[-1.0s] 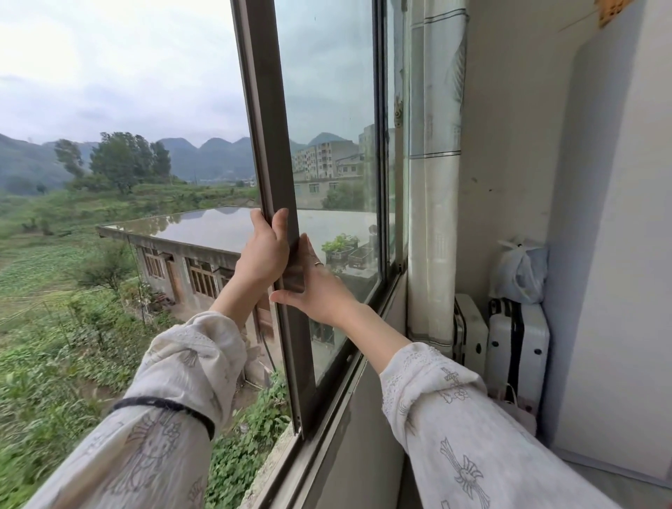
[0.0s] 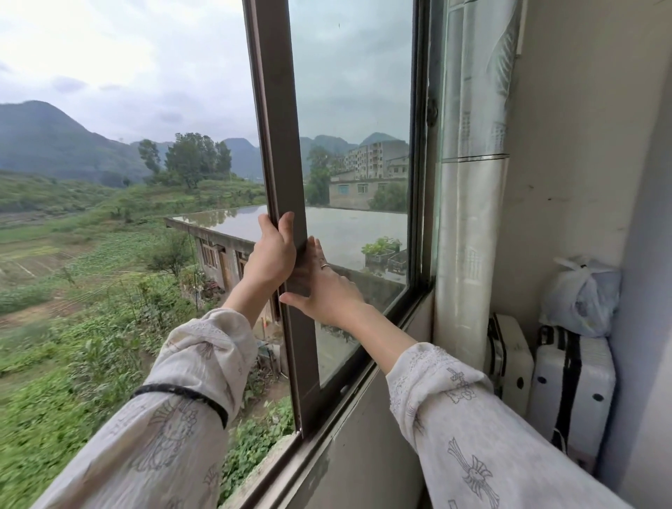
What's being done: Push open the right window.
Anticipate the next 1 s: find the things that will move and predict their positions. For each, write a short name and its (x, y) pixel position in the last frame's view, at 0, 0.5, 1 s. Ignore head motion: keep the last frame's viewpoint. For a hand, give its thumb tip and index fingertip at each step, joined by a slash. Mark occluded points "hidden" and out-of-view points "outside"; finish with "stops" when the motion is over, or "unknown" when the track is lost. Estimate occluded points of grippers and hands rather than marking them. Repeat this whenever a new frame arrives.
left hand: (287, 213)/(278, 222) (306, 211)/(296, 219) (309, 287)/(289, 293)
right hand: (280, 296)/(313, 235) (298, 287)/(326, 232) (325, 299)/(332, 266)

